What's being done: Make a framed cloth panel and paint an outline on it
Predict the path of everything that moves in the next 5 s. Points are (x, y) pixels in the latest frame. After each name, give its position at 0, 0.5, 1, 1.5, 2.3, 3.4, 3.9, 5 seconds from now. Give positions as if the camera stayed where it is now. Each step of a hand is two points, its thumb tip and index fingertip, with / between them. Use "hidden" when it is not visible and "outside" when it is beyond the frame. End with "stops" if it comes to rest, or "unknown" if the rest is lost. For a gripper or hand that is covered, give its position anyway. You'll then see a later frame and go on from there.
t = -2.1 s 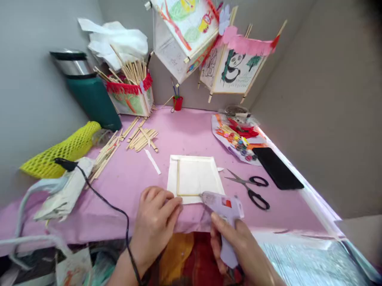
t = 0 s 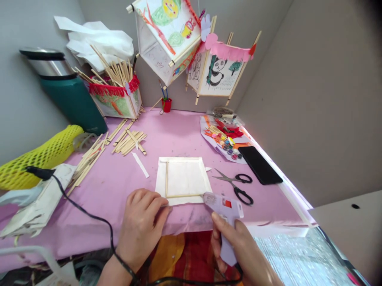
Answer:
lavender hot glue gun: (226, 208) (232, 208) (237, 184) (188, 131) (172, 133) stops
left hand: (167, 206)/(168, 206) (168, 205)/(169, 205) (168, 200)/(172, 201) (164, 192)/(168, 186) (162, 202)/(166, 198) (168, 194)/(170, 196) (168, 191)/(167, 196) (187, 202)/(195, 194)
right hand: (211, 210)/(213, 239) (217, 209)/(220, 234) (221, 190)/(217, 212) (177, 129)/(178, 132) (202, 204)/(202, 200) (197, 192)/(198, 195) (197, 190)/(199, 194) (203, 198)/(195, 198)

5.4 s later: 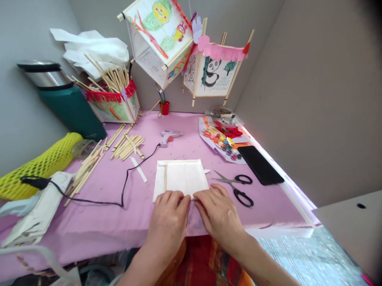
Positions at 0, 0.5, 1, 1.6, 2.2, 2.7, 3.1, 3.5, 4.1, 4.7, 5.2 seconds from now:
white cloth panel with stick frame: (181, 179) (181, 179) (181, 179) (182, 178) (186, 180) (180, 177) (191, 193) (188, 191) stops
left hand: (186, 206)/(192, 198) (169, 208)/(177, 197) (179, 207)/(182, 197) (187, 212)/(193, 199) (172, 163)/(175, 163) (157, 160)/(158, 162) (164, 188)/(165, 185) (166, 181)/(168, 173) (183, 187)/(176, 171) (189, 189)/(182, 172) (183, 184)/(187, 172)
right hand: (201, 201)/(193, 200) (202, 204)/(194, 196) (197, 197)/(189, 197) (207, 208)/(195, 195) (212, 167)/(210, 170) (214, 181)/(211, 173) (217, 186)/(213, 185) (208, 180)/(206, 175) (193, 182)/(195, 168) (189, 184)/(190, 169) (187, 182)/(183, 172)

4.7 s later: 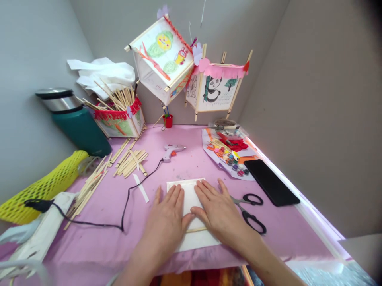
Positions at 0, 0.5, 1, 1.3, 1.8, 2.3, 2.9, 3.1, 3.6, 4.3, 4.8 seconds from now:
white cloth panel with stick frame: (191, 211) (191, 211) (195, 220) (194, 219) (190, 200) (190, 200) (190, 200) (192, 200) (192, 198) (191, 218) (201, 218)
black-handled scissors: (239, 203) (239, 203) (239, 203) (239, 203) (239, 203) (239, 203) (241, 205) (242, 206) (252, 227) (245, 265) (234, 283)
left hand: (192, 211)/(185, 191) (186, 205)/(191, 191) (168, 192)/(170, 189) (165, 183)/(169, 182) (185, 266)/(192, 252) (168, 280)/(188, 265) (163, 219)/(165, 216) (166, 204)/(165, 207) (167, 195)/(167, 198) (167, 194)/(171, 195) (178, 210)/(179, 206)
right hand: (192, 206)/(194, 187) (191, 203)/(186, 191) (218, 214)/(222, 219) (220, 209)/(222, 217) (229, 281)/(225, 264) (237, 266)/(225, 258) (252, 214)/(244, 205) (254, 216)/(246, 206) (266, 239)/(256, 229) outside/(238, 275) unknown

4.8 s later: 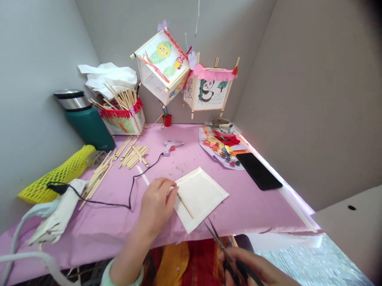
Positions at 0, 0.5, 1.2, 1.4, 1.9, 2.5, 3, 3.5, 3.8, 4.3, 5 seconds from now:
black-handled scissors: (222, 242) (213, 256) (202, 248) (202, 247) (203, 248) (202, 251) (196, 239) (196, 237) (196, 239) (189, 226) (189, 221)
left hand: (177, 191)/(178, 188) (183, 231)/(191, 229) (183, 231)/(191, 229) (182, 231)/(191, 230) (182, 232)/(191, 233) (181, 232)/(189, 232) (180, 233)/(189, 233) (180, 233)/(188, 234) (179, 232)/(186, 231) stops

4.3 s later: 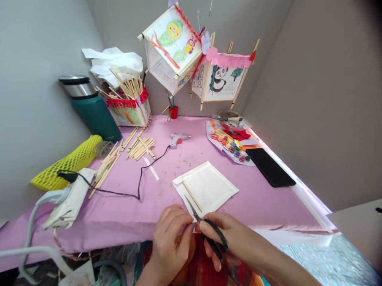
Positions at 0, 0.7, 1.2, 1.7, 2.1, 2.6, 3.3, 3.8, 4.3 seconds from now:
black-handled scissors: (199, 220) (199, 215) (201, 216) (196, 206) (196, 206) (193, 202) (190, 198) (192, 199) (188, 195)
thin white cloth offcut strip: hidden hidden (189, 209) (186, 204) (186, 204) (184, 203) (183, 202) (177, 196) (177, 197)
left hand: (188, 224)/(195, 225) (188, 224)/(195, 224) (188, 226)/(193, 224) (188, 225)/(193, 225) (188, 225)/(192, 224) (186, 224)/(191, 224) (186, 225)/(190, 225) (175, 211)/(176, 209) (172, 188)/(175, 186)
right hand: (196, 221)/(201, 237) (194, 221)/(203, 228) (198, 215)/(202, 229) (190, 208)/(197, 220) (187, 213)/(199, 219) (187, 205)/(194, 216) (181, 204)/(191, 210) (183, 208)/(194, 210) (184, 201)/(191, 208)

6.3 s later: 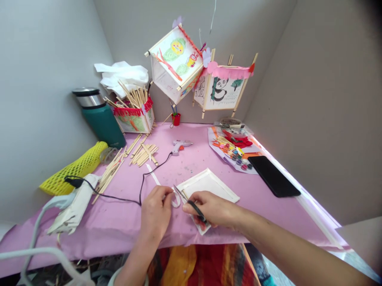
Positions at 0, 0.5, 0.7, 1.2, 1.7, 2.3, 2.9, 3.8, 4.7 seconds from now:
black-handled scissors: (187, 201) (238, 196) (249, 199) (247, 201) (247, 201) (251, 196) stops
thin white cloth offcut strip: (176, 201) (142, 201) (138, 227) hidden hidden hidden hidden hidden hidden
left hand: (170, 193)/(172, 195) (134, 199)/(131, 196) (132, 222)/(136, 214) outside outside (177, 186)/(177, 189) (176, 209)/(176, 202) (180, 222)/(187, 212) (173, 161)/(171, 157)
right hand: (181, 209)/(189, 211) (246, 209)/(243, 187) (256, 205)/(258, 204) (254, 212)/(256, 211) (251, 205)/(252, 200) (235, 193)/(235, 197) (225, 166)/(224, 160) (234, 231)/(227, 218) (228, 210)/(223, 201)

